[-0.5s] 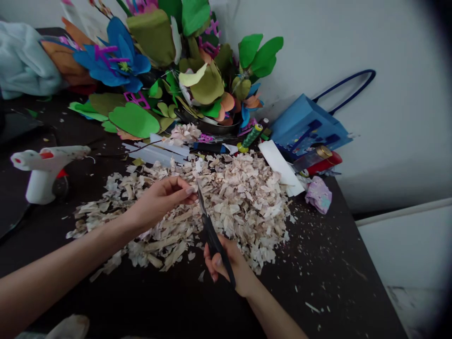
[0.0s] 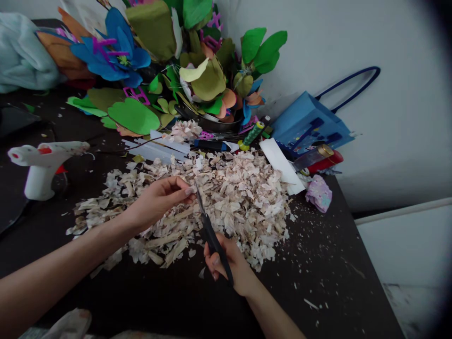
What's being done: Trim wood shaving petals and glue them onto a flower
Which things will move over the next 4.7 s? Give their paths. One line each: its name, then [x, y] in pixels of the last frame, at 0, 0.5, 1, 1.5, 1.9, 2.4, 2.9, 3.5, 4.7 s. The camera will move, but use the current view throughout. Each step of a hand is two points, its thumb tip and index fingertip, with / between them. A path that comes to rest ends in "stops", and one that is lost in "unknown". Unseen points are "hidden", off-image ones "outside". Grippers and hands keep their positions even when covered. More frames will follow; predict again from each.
right hand: [205, 256]/[207, 257] [203, 255]/[208, 258] [203, 260]/[208, 259] [205, 260]/[208, 259] [204, 259]/[210, 261] [205, 266]/[213, 263] [208, 266]/[209, 262] [208, 261]/[209, 263] [206, 262]/[210, 263]

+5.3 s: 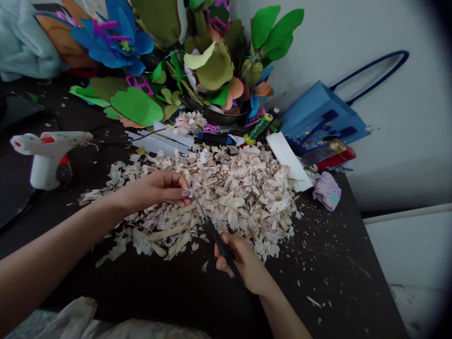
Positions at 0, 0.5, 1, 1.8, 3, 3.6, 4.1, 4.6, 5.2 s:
black-handled scissors: [211, 228] [227, 207] [236, 202] [245, 203] [215, 224] [209, 227] stops
small wood shaving petal: [192, 192] [201, 203] [218, 236] [216, 231] [204, 196] [197, 190] [195, 190] stops
left hand: [194, 195]/[187, 196] [201, 204]/[200, 207] [206, 237]/[222, 231] [219, 232]/[210, 236] [201, 195]/[195, 198] [197, 190]/[191, 193] [197, 190]/[191, 194] [197, 191]/[192, 194] [196, 193]/[191, 195]
right hand: [208, 261]/[219, 259] [219, 237]/[218, 241] [217, 239]/[218, 237] [219, 231]/[225, 226] [214, 263]/[211, 253] [204, 265]/[209, 257] [203, 263]/[209, 258] [204, 263]/[210, 259] [204, 264]/[213, 260]

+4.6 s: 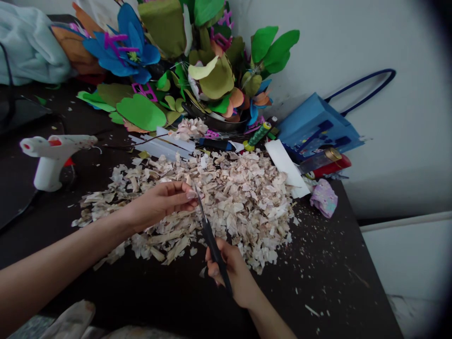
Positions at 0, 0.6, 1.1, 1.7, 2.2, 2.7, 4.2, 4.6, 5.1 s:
black-handled scissors: [208, 232] [208, 233] [208, 235] [220, 221] [228, 215] [232, 212] [247, 213] [242, 215] [218, 230]
small wood shaving petal: [195, 194] [194, 195] [192, 198] [192, 201] [198, 214] [215, 243] [215, 241] [213, 242] [205, 213]
left hand: [198, 195]/[192, 199] [197, 198]/[192, 199] [193, 200]/[188, 201] [194, 201]/[191, 204] [198, 211]/[198, 217] [203, 244]/[215, 250] [217, 241]/[207, 243] [217, 242]/[208, 244] [208, 214]/[201, 217]
right hand: [203, 267]/[209, 264] [203, 268]/[212, 265] [200, 272]/[213, 266] [212, 247]/[220, 249] [213, 246]/[219, 245] [221, 236]/[216, 244] [220, 238]/[225, 237] [214, 243]/[221, 238] [219, 272]/[212, 262]

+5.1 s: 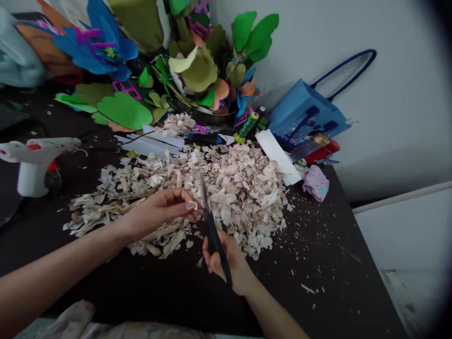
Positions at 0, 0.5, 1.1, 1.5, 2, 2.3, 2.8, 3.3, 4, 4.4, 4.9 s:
black-handled scissors: [209, 220] [202, 227] [202, 226] [203, 227] [202, 226] [203, 229] [204, 232] [214, 217] [215, 205] [225, 201] [214, 212]
small wood shaving petal: [195, 205] [186, 190] [185, 190] [184, 190] [182, 190] [180, 192] [178, 195] [181, 199] [196, 242] [201, 236] [196, 231]
left hand: [197, 206]/[192, 209] [188, 191]/[184, 194] [188, 190]/[183, 194] [187, 190]/[182, 194] [186, 191]/[181, 195] [184, 193]/[178, 196] [181, 197]/[178, 198] [183, 200]/[181, 202] [202, 246]/[191, 244] [204, 240]/[197, 237] [200, 229]/[192, 231]
right hand: [210, 259]/[206, 252] [199, 261]/[203, 259] [198, 258]/[204, 261] [200, 258]/[205, 260] [197, 258]/[205, 261] [195, 259]/[207, 262] [195, 262]/[211, 258] [205, 243]/[218, 241] [197, 245]/[204, 235] [201, 237]/[209, 229] [207, 234]/[215, 235]

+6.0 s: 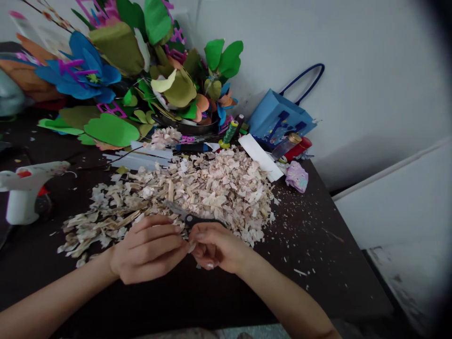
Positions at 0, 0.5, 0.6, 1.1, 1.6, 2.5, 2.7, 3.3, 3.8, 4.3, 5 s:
small wood shaving petal: [191, 245] [196, 228] [193, 227] [180, 231] [155, 235] [117, 178] [123, 168] [125, 170] [126, 171] stops
white hot glue gun: [27, 186] [27, 186] [27, 186] [27, 186] [27, 186] [18, 186] [24, 188] [44, 193] [53, 193] [63, 195] [60, 194]
left hand: [172, 244]/[192, 256] [191, 219]/[192, 220] [195, 227]/[189, 231] [180, 233]/[176, 237] [154, 234]/[155, 239] [29, 203]/[32, 200] [26, 212]/[35, 215] [51, 217]/[62, 198] [60, 217]/[69, 196] [66, 220]/[72, 203] [66, 221]/[69, 204]
right hand: [192, 237]/[195, 246] [198, 229]/[201, 230] [194, 226]/[198, 229] [176, 228]/[184, 231] [156, 235]/[165, 232] [122, 179]/[130, 179] [126, 170]/[133, 170] [125, 170]/[133, 171] [128, 171]/[134, 173] [129, 171]/[138, 173] [131, 174]/[138, 175]

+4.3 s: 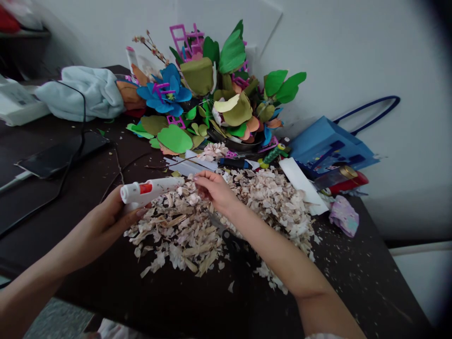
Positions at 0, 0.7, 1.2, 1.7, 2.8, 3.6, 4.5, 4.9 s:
small wood shaving petal: [190, 178] [191, 179] [202, 186] [224, 183] [271, 186] [233, 228] [230, 234] [228, 237]
white hot glue gun: [148, 191] [147, 190] [119, 170] [125, 173] stops
wood shaving flower on a twig stem: [215, 151] [215, 151] [215, 151] [215, 151] [236, 181] [236, 261] [233, 265] [233, 263]
left hand: [145, 212]/[147, 197] [145, 212]/[145, 197] [124, 185]/[109, 187] [125, 185]/[96, 158] [208, 169]/[207, 173] [219, 233]/[225, 233] [218, 238]/[220, 237] [216, 239]/[217, 238]
right hand: [192, 179]/[197, 182] [192, 181]/[198, 184] [203, 187]/[208, 188] [225, 185]/[229, 187] [273, 186]/[275, 190] [243, 228]/[243, 236] [240, 237]/[243, 243] [238, 237]/[238, 247]

